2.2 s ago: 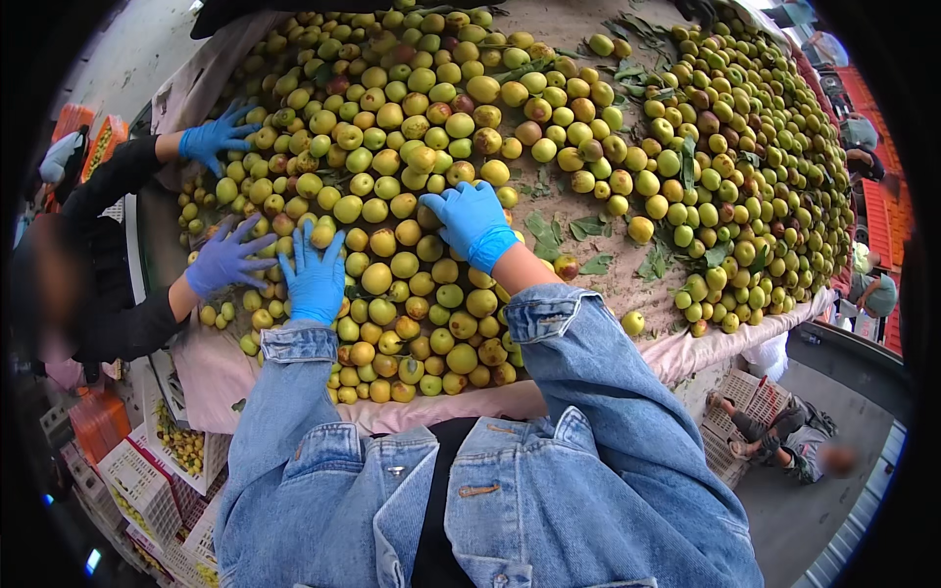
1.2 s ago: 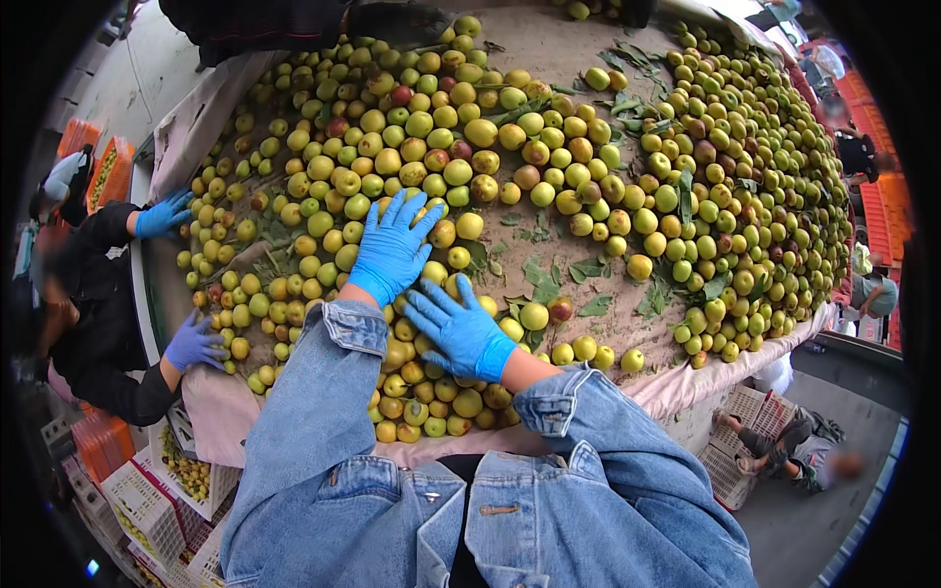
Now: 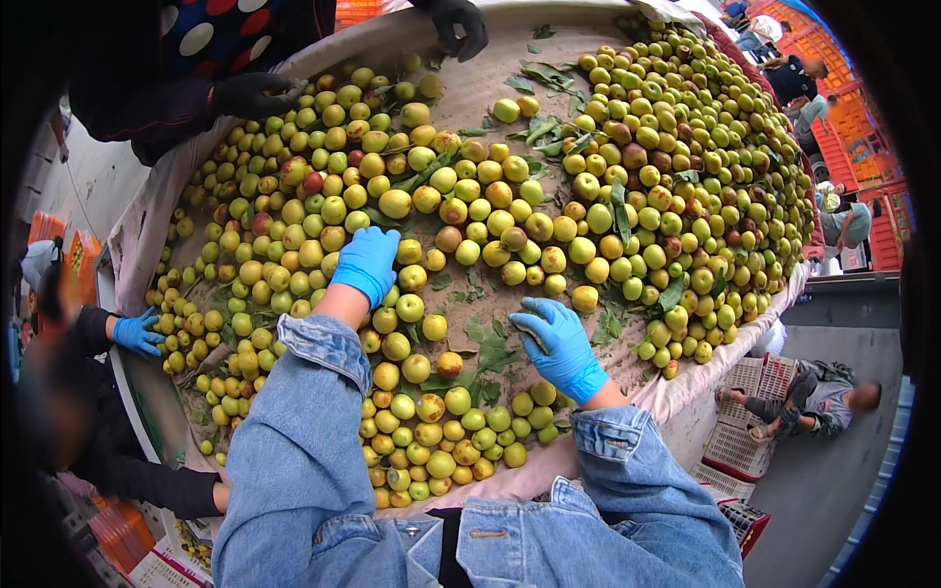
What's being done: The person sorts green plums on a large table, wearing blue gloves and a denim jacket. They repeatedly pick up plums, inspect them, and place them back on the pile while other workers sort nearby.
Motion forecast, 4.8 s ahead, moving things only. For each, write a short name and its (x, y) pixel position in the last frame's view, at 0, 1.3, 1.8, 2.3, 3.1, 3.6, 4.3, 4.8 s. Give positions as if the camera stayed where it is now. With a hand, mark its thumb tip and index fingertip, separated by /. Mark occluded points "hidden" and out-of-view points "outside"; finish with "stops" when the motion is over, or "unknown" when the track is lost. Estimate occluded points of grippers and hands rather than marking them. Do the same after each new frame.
left hand: (389, 270)/(392, 247) (251, 429)/(242, 409) (269, 436)/(257, 416) (367, 483)/(373, 454) (308, 478)/(307, 457) (359, 440)/(354, 410) (231, 547)/(233, 534) (203, 525)/(181, 517)
right hand: (526, 335)/(516, 316) (462, 477)/(423, 448) (373, 406)/(333, 382) (445, 471)/(408, 464) (387, 454)/(374, 451) (422, 347)/(432, 294) (481, 374)/(461, 349) (401, 370)/(392, 322)

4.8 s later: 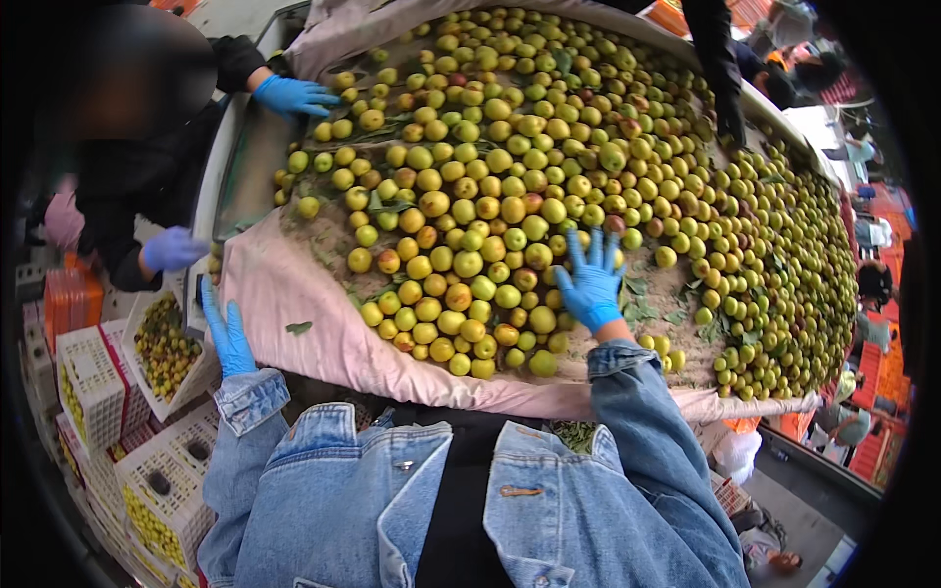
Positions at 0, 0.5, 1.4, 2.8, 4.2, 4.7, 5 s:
left hand: (232, 295)/(207, 271) (509, 265)/(526, 234) (557, 306)/(578, 267) (579, 322)/(610, 289) (474, 357)/(480, 313) (508, 352)/(537, 314) (435, 283)/(462, 252)
right hand: (557, 273)/(576, 233) (535, 335)/(539, 286) (732, 252)/(754, 227) (743, 345)/(761, 336) (588, 390)/(602, 333) (557, 377)/(541, 338) (477, 309)/(461, 274)

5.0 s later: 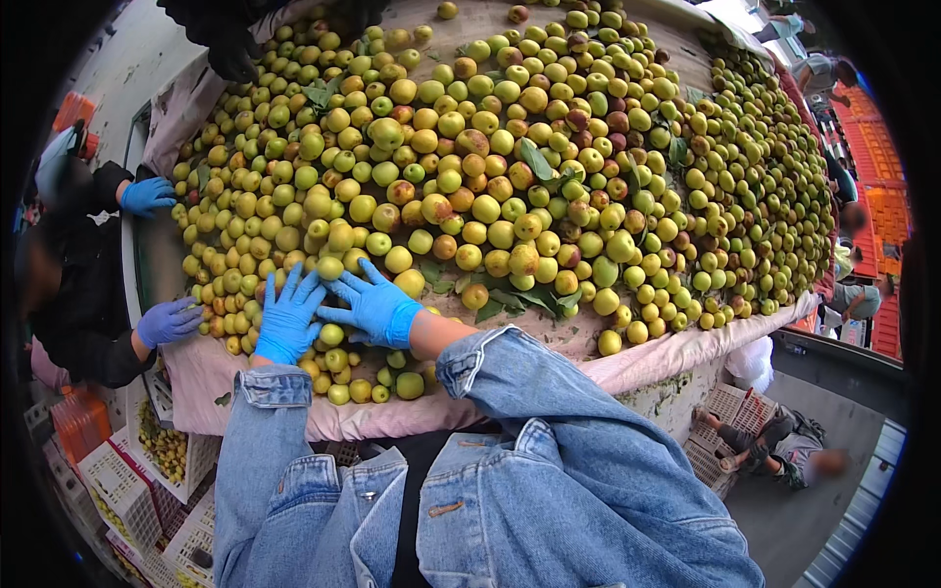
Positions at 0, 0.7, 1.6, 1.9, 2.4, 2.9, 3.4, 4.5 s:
handful of red and yellow plums with leaves: hidden hidden hidden hidden hidden (563, 181) (490, 265) (386, 291)
left hand: (315, 321)/(324, 283) (468, 291)/(482, 255) (403, 236)/(411, 196) (460, 168)/(467, 140) (610, 150)/(632, 146) (561, 183)/(575, 169) (494, 231)/(496, 237) (416, 277)/(400, 251)
right hand: (351, 335)/(319, 310) (412, 321)/(402, 280) (559, 131)/(555, 103) (542, 193)/(540, 172) (573, 209)/(562, 197) (574, 232)/(581, 216) (568, 217)/(573, 182) (452, 257)/(424, 220)

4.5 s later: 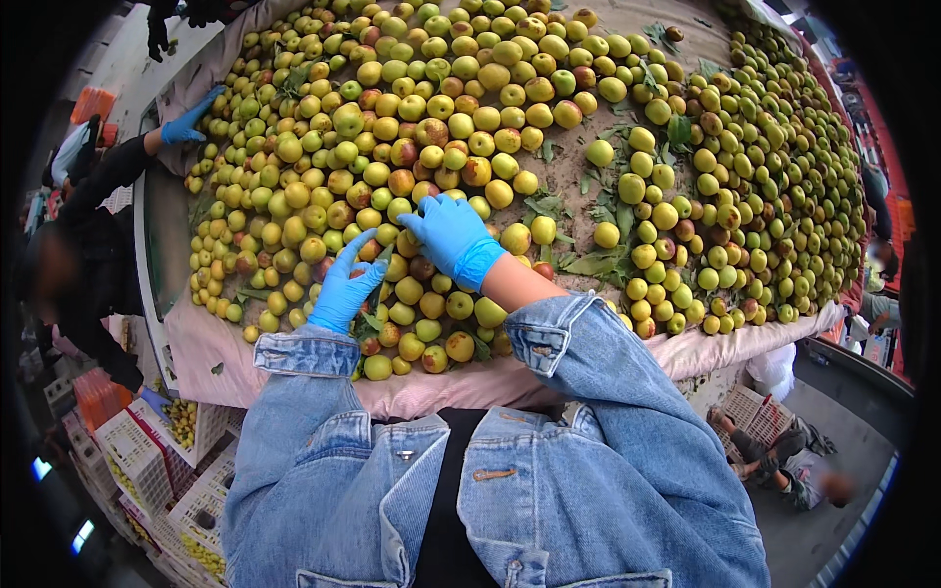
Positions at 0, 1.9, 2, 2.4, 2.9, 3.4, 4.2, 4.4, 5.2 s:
handful of red and yellow plums with leaves: (357, 275) (309, 340) (303, 340) (217, 429) hidden hidden hidden hidden hidden
handful of yellow plums: hidden (442, 233) (452, 222) (235, 354) hidden hidden hidden hidden hidden
left hand: (385, 262)/(375, 235) (283, 319)/(304, 304) (275, 323)/(297, 305) (194, 434)/(199, 415) (187, 429)/(185, 416) (321, 287)/(314, 245) (314, 283)/(320, 250) (295, 242)/(284, 203) (328, 242)/(329, 206)
right hand: (427, 242)/(397, 204) (431, 244)/(433, 222) (440, 230)/(441, 210) (209, 337)/(221, 336) (298, 305)/(293, 279) (534, 329)/(556, 283) (510, 292)/(522, 239) (464, 265)/(478, 212) (523, 172)/(543, 129)

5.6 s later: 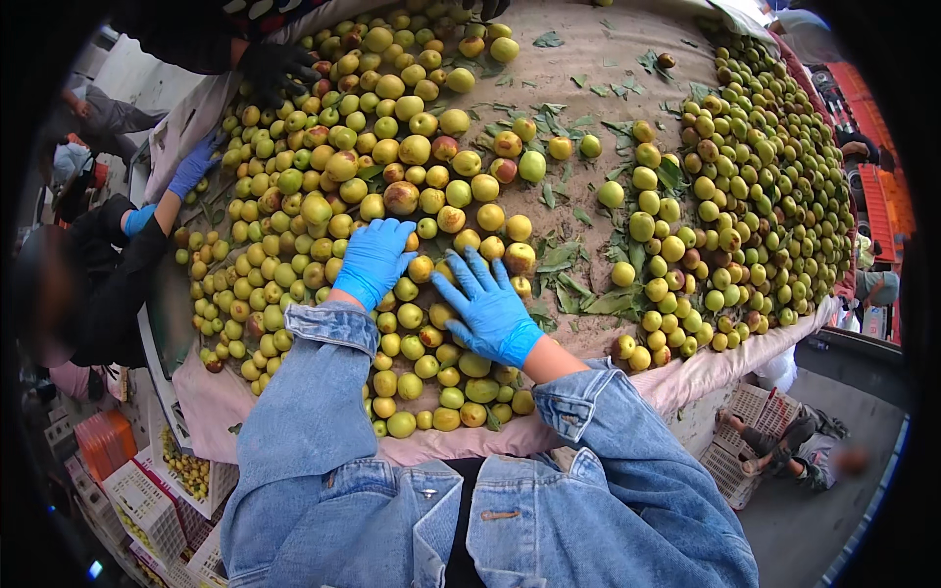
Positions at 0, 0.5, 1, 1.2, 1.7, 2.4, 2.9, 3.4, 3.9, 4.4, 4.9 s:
left hand: (408, 254)/(407, 226) (358, 230)/(354, 207) (395, 277)/(399, 236) (336, 287)/(327, 246) (370, 420)/(375, 378) (405, 434)/(424, 421) (337, 401)/(341, 391) (263, 401)/(256, 379) (286, 403)/(284, 387) (371, 404)/(379, 382) (300, 345)/(290, 314)
right hand: (451, 324)/(436, 273) (509, 179)/(504, 139) (452, 282)/(441, 232) (442, 338)/(420, 290) (479, 391)/(434, 363) (524, 404)/(489, 411) (417, 370)/(377, 376) (433, 277)/(446, 230) (429, 411)/(437, 396) (411, 346)/(402, 293) (681, 267)/(686, 235)

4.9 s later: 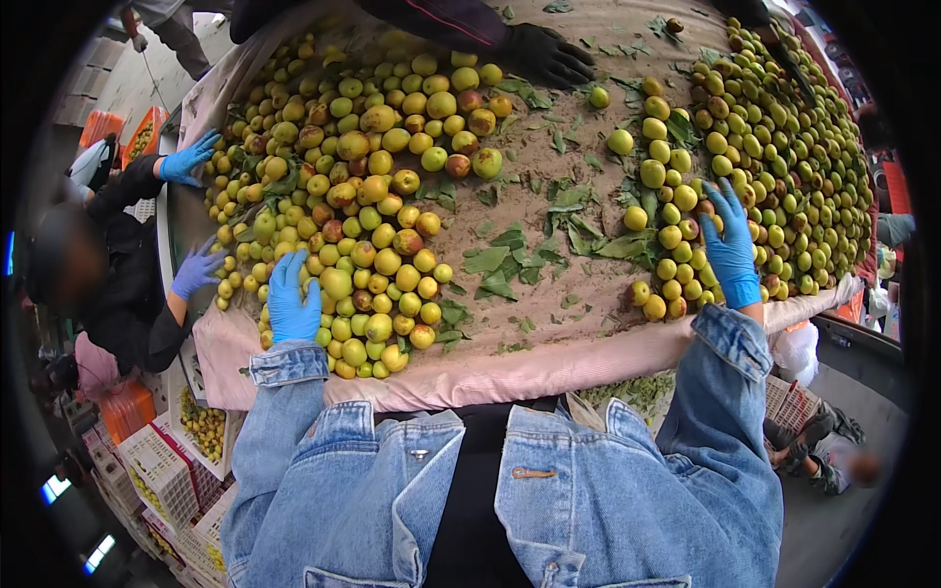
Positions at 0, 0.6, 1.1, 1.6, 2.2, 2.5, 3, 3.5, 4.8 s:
left hand: (320, 285)/(311, 255) (636, 166)/(659, 130) (676, 213)/(693, 171) (654, 250)/(662, 202) (646, 257)/(662, 216) (630, 237)/(652, 199) (589, 286)/(610, 238) (432, 279)/(442, 263) (450, 331)/(469, 318)
right hand: (697, 217)/(700, 183) (816, 230)/(833, 233) (803, 192)/(804, 187) (836, 187)/(840, 176) (804, 180)/(800, 167) (753, 164)/(751, 140) (797, 228)/(791, 222) (707, 266)/(727, 225) (578, 326)/(576, 297)

